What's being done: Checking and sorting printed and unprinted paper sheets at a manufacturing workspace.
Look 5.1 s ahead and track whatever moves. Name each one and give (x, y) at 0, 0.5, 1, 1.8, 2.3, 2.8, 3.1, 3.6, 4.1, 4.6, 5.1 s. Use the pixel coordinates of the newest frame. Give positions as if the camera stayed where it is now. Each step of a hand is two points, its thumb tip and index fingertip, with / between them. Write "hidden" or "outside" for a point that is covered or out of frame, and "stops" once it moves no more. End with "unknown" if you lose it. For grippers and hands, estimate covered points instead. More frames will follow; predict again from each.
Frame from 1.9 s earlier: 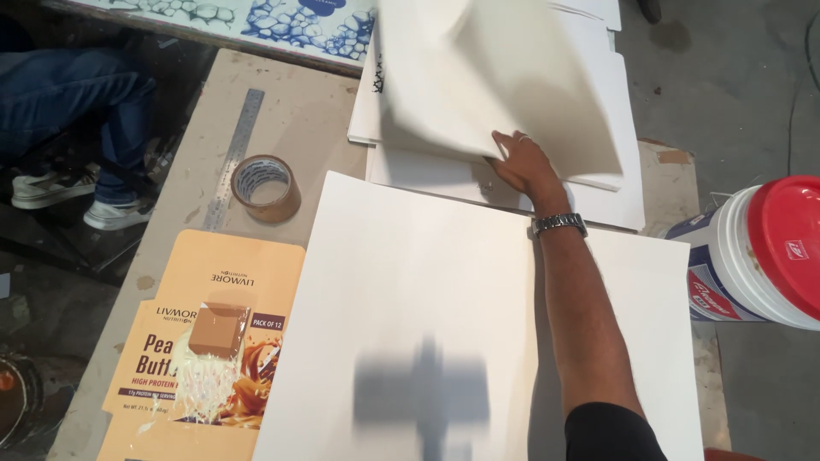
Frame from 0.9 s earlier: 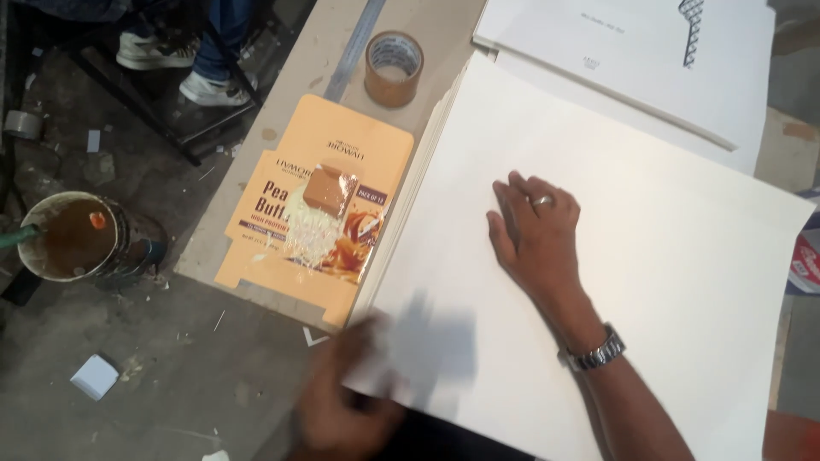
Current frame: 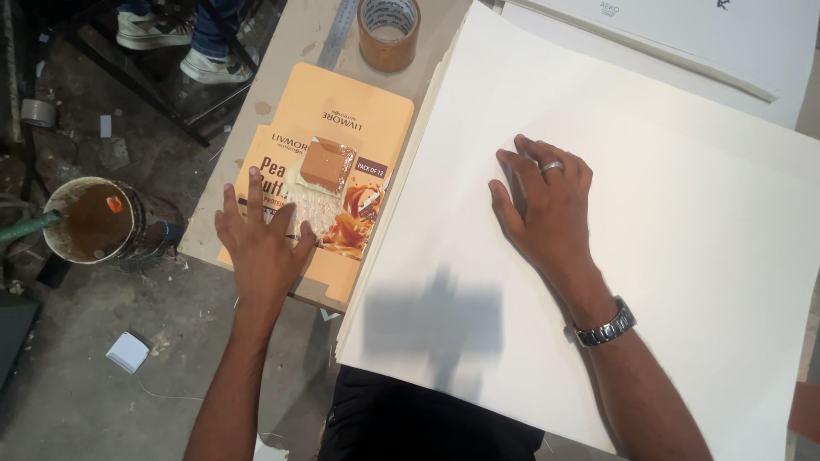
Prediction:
left hand: (303, 226)/(290, 208) (285, 247)/(294, 226) (420, 104)/(431, 76) (458, 40)/outside (462, 43)/(465, 7) (452, 36)/(456, 24) (448, 21)/(465, 6) (439, 44)/(451, 41) (448, 27)/(466, 14) (414, 114)/(434, 105) (372, 291)/(376, 293)
right hand: (495, 187)/(503, 156) (496, 187)/(504, 155) (485, 189)/(498, 155) (489, 188)/(501, 154) (490, 186)/(503, 151) (490, 186)/(507, 149) (491, 186)/(510, 148) (494, 186)/(513, 148) (492, 185)/(513, 147) (497, 180)/(524, 137) (503, 182)/(524, 142)

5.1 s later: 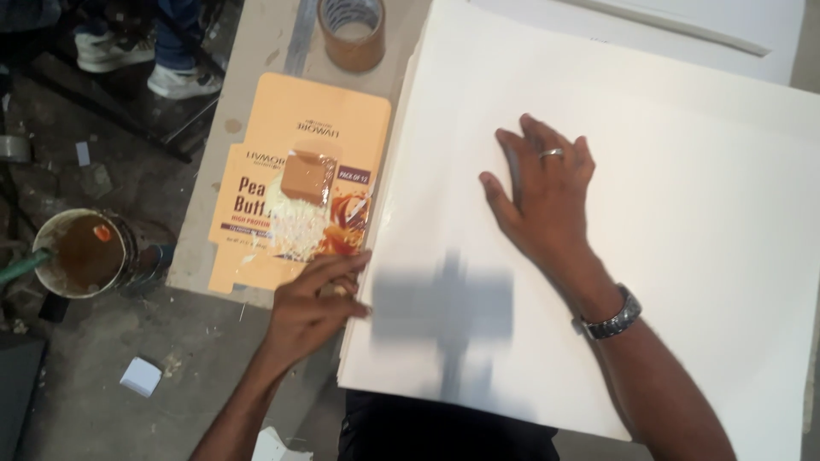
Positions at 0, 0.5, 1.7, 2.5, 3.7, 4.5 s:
left hand: (361, 310)/(365, 313) (317, 346)/(344, 355) (354, 141)/(384, 104) (399, 26)/(428, 14) (325, 377)/(346, 393) (318, 428)/(338, 425)
right hand: (486, 180)/(504, 135) (489, 182)/(507, 140) (488, 184)/(507, 139) (476, 190)/(502, 141) (481, 192)/(505, 142) (484, 201)/(512, 144)

